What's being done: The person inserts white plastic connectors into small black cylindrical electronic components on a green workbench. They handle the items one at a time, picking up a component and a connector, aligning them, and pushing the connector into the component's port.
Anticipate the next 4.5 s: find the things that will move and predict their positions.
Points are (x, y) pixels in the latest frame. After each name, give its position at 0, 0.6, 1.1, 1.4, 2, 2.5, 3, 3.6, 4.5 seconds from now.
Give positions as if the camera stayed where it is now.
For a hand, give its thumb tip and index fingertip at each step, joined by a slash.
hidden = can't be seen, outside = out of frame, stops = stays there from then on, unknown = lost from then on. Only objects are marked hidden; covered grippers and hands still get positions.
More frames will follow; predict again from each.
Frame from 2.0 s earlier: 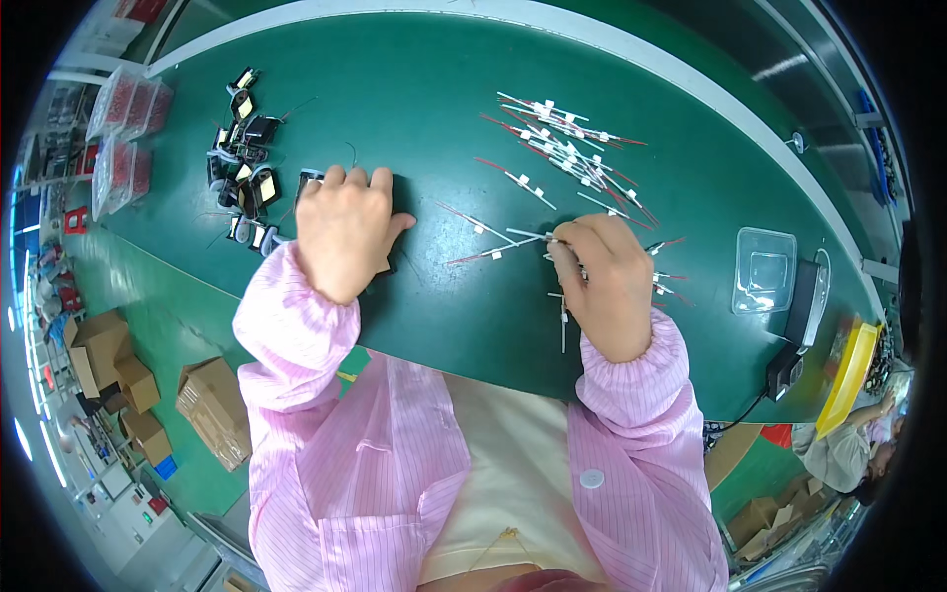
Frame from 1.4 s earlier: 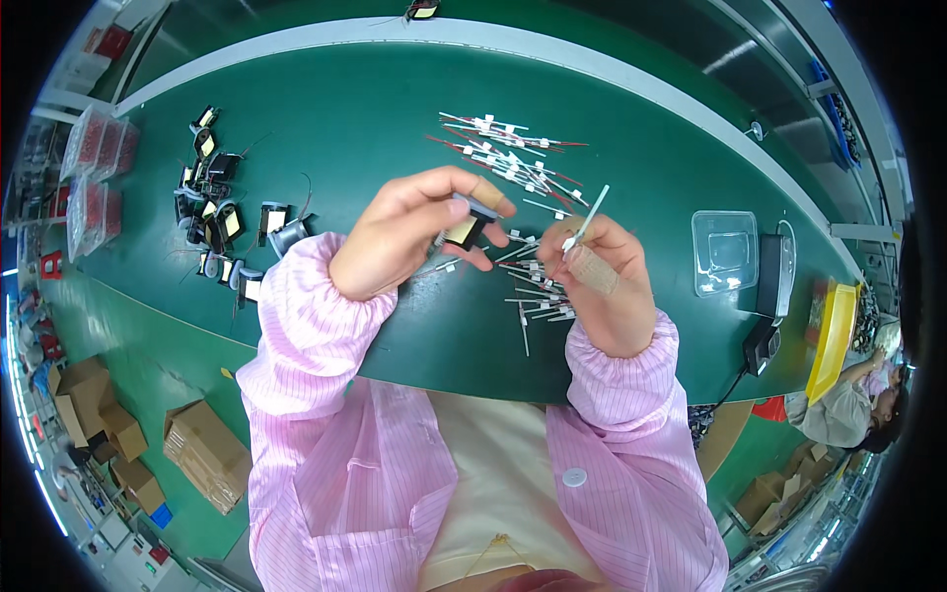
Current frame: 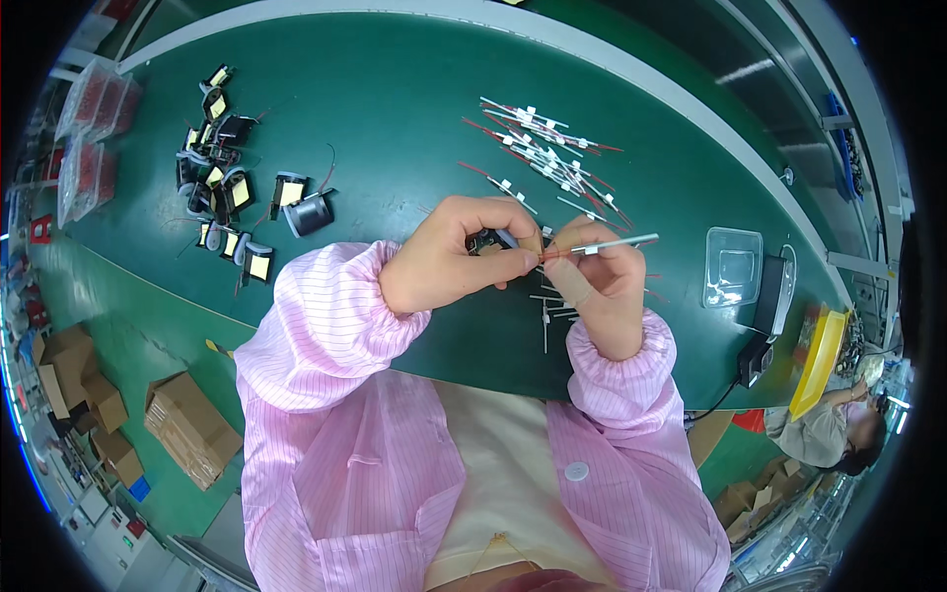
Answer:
black component with gray end cap: (490, 241) (494, 240) (502, 247) (503, 233) (533, 231) (535, 243) (535, 247) (536, 254) (525, 265)
white connector with red wire: (595, 247) (593, 248) (599, 254) (630, 236) (631, 251) (614, 274) (609, 281) (605, 283) (585, 279)
left hand: (529, 261)/(536, 262) (535, 259)/(535, 253) (533, 262)/(539, 263) (519, 212)/(538, 209) (528, 249)/(547, 187) (530, 257)/(546, 222) (537, 261)/(549, 226) (535, 270)/(553, 235) (530, 278)/(548, 240)
right hand: (544, 266)/(546, 250) (548, 259)/(551, 246) (554, 264)/(558, 258) (590, 240)/(591, 235) (589, 242)/(593, 234) (573, 263)/(581, 253) (570, 265)/(580, 256) (567, 269)/(581, 258) (558, 269)/(573, 256)

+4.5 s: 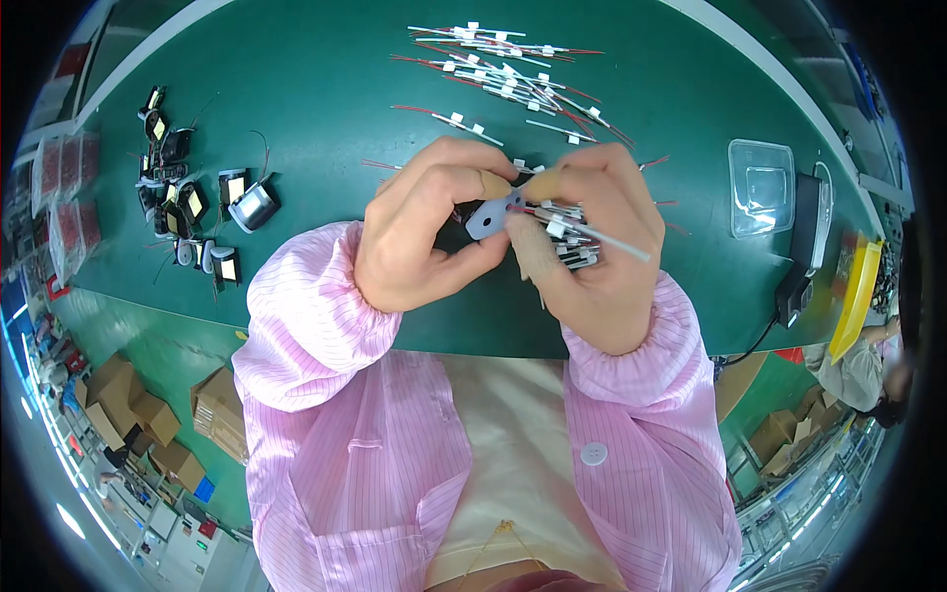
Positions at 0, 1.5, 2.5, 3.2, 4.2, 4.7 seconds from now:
black component with gray end cap: (487, 216) (479, 190) hidden hidden hidden hidden
white connector with red wire: (567, 223) (530, 197) hidden hidden hidden hidden
black component with gray end cap: (253, 207) (253, 207) (253, 207) (253, 207) (407, 151) (450, 149)
white connector with red wire: hidden hidden hidden (539, 173) (562, 193) (564, 218)
left hand: (502, 229)/(505, 181) (493, 219)/(505, 177) outside (274, 225)/(258, 182) (426, 138)/(449, 89) (495, 234)/(494, 209)
right hand: (531, 214)/(544, 197) (535, 206)/(536, 203) (523, 226)/(514, 167) (542, 185)/(544, 172) (573, 200)/(562, 185) (539, 218)/(539, 208)

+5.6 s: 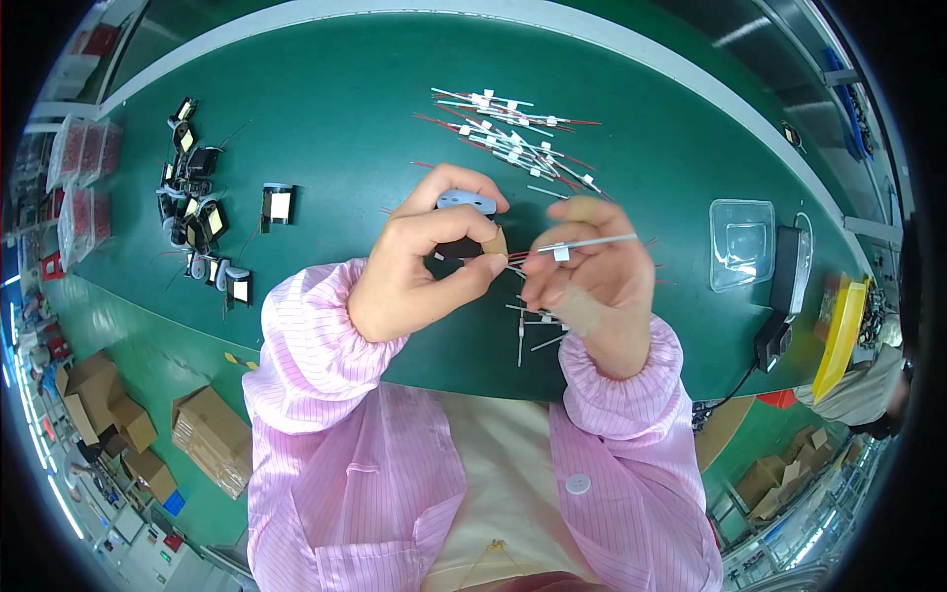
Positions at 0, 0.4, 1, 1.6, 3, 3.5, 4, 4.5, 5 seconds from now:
black component with gray end cap: (463, 212) (471, 216) (497, 236) (474, 220) (485, 235) (508, 259) stops
white connector with red wire: (564, 247) (569, 263) (620, 241) (616, 252) (611, 245) (604, 286) (602, 284) (591, 287) (585, 284)
left hand: (494, 268)/(493, 259) (499, 277)/(496, 264) (492, 269)/(519, 207) (475, 207)/(504, 178) (493, 256)/(501, 210) (524, 279)/(509, 239) (508, 279)/(511, 240) stops
right hand: (533, 268)/(546, 249) (519, 274)/(522, 264) (573, 249)/(576, 235) (565, 256)/(571, 244) (554, 252)/(559, 241) (547, 274)/(556, 266) stops

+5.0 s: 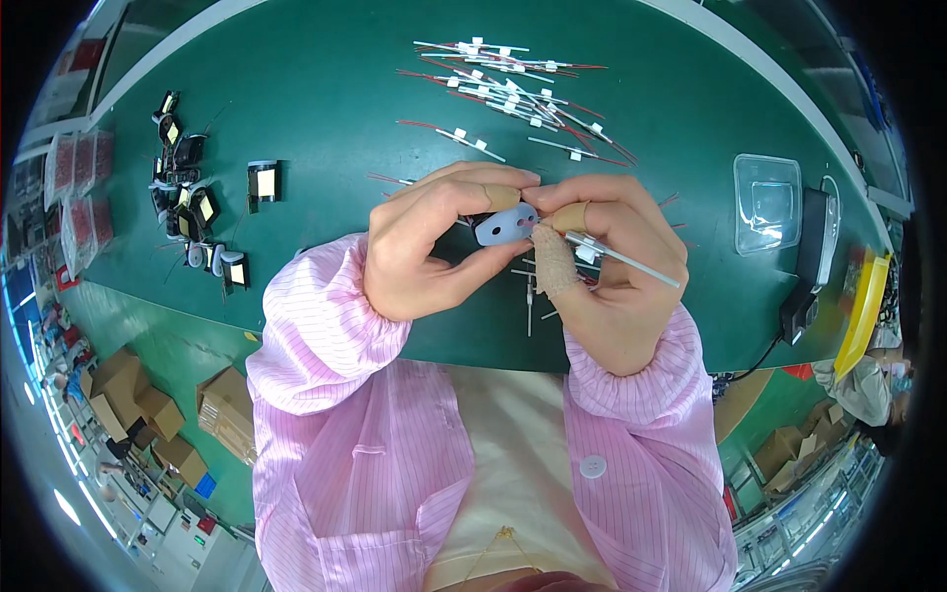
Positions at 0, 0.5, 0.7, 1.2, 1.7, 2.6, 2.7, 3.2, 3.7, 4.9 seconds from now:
black component with gray end cap: (506, 225) (505, 226) (506, 227) (502, 234) (506, 227) (490, 228) (484, 227) (502, 224) (382, 54) hidden
white connector with red wire: (595, 247) (590, 256) (591, 257) (578, 255) (555, 232) (544, 231) (535, 240) (551, 233) (409, 28) hidden
black component with gray end cap: (265, 181) (265, 181) (265, 181) (265, 181) (265, 181) (265, 181) (265, 181) (265, 181) (265, 181) (452, 174)
white connector with red wire: (576, 152) (576, 152) (576, 152) (576, 152) (576, 152) (576, 152) (576, 152) (576, 152) (577, 152) (601, 193)
left hand: (510, 242)/(511, 199) (506, 240)/(509, 201) (507, 241)/(511, 202) (521, 250)/(517, 211) (516, 251)/(534, 180) (485, 245)/(509, 190) (482, 255)/(503, 200) (515, 256)/(513, 211) (373, 45)/(377, 30) (465, 152)/(515, 152)
right hand: (544, 231)/(555, 225) (541, 233)/(556, 226) (541, 233)/(556, 226) (533, 240)/(544, 225) (554, 239)/(547, 219) (545, 243)/(552, 228) (536, 247)/(545, 234) (545, 243)/(555, 234) (585, 176)/(590, 152) (628, 190)/(610, 173)

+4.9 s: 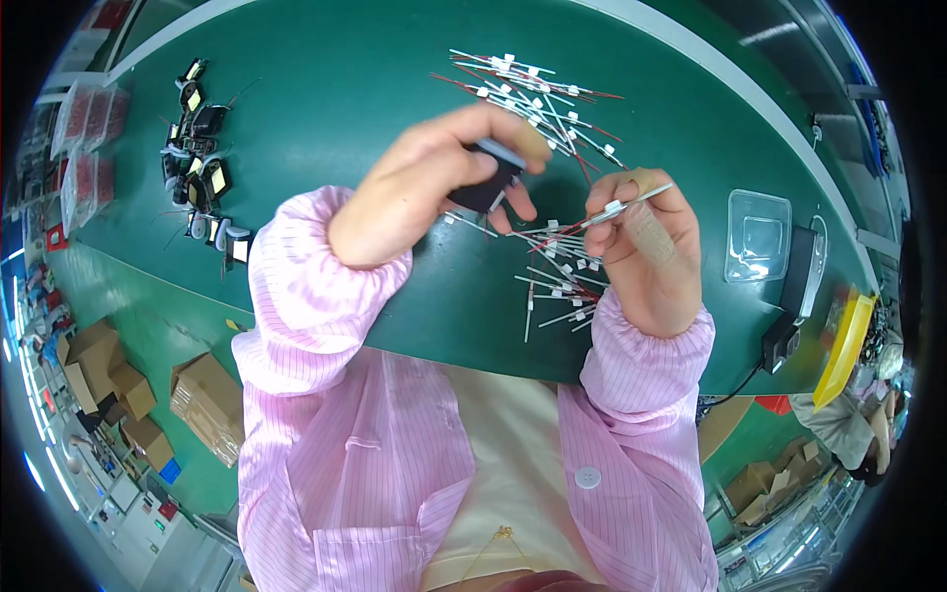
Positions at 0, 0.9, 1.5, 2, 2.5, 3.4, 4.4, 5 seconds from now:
black component with gray end cap: (485, 175) (467, 203) hidden hidden (471, 175) (531, 220) stops
white connector with red wire: (614, 209) (593, 212) (599, 218) (604, 232) (650, 214) (634, 249) (616, 264) (614, 269)
left hand: (500, 155)/(539, 164) (522, 236)/(523, 238) (516, 233)/(525, 228) (514, 233)/(532, 224) (507, 196)/(520, 166) (521, 246)/(537, 196) (517, 246)/(538, 204) (519, 248)/(543, 205)
right hand: (638, 209)/(624, 192) (608, 221)/(605, 201) (544, 236)/(551, 218) (550, 236)/(558, 224) (599, 210)/(605, 196) (574, 239)/(583, 229) (556, 247)/(578, 236) (559, 244)/(579, 235)

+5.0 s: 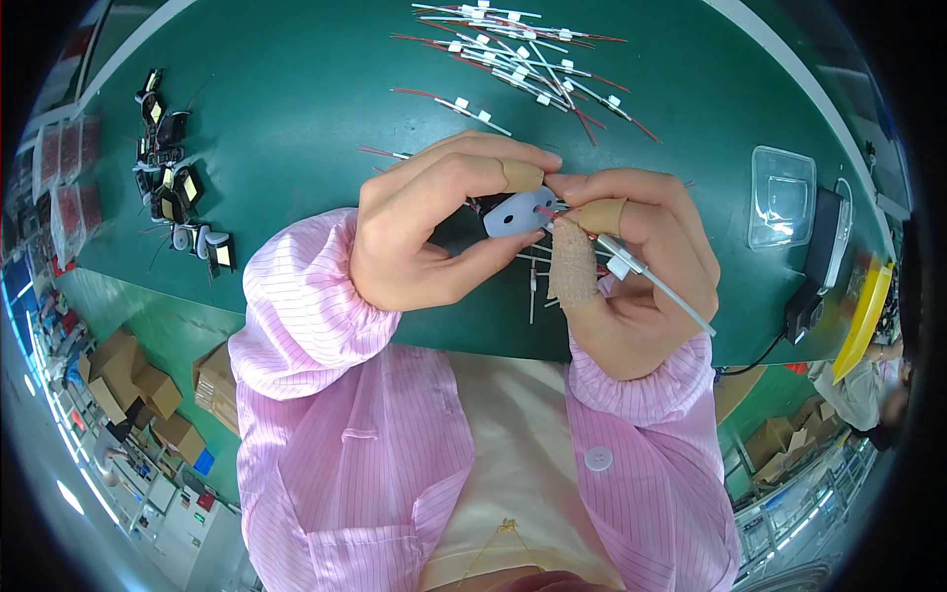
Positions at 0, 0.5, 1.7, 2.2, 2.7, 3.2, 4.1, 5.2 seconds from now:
black component with gray end cap: (518, 212) (520, 213) (522, 214) (523, 216) (515, 217) (502, 205) (496, 181) hidden
white connector with red wire: (624, 259) (629, 255) (635, 248) (627, 254) (604, 222) (569, 213) (537, 184) hidden
left hand: (511, 227)/(533, 178) (517, 223)/(535, 179) (520, 224)/(536, 177) (526, 226)/(538, 178) (522, 227)/(526, 179) (515, 245)/(537, 154) (498, 202)/(509, 164) unknown
right hand: (557, 223)/(580, 215) (555, 227)/(580, 215) (572, 221)/(580, 216) (559, 225)/(583, 212) (546, 216)/(564, 177) (559, 216)/(561, 188) (541, 199)/(548, 196) (517, 173)/(497, 138)

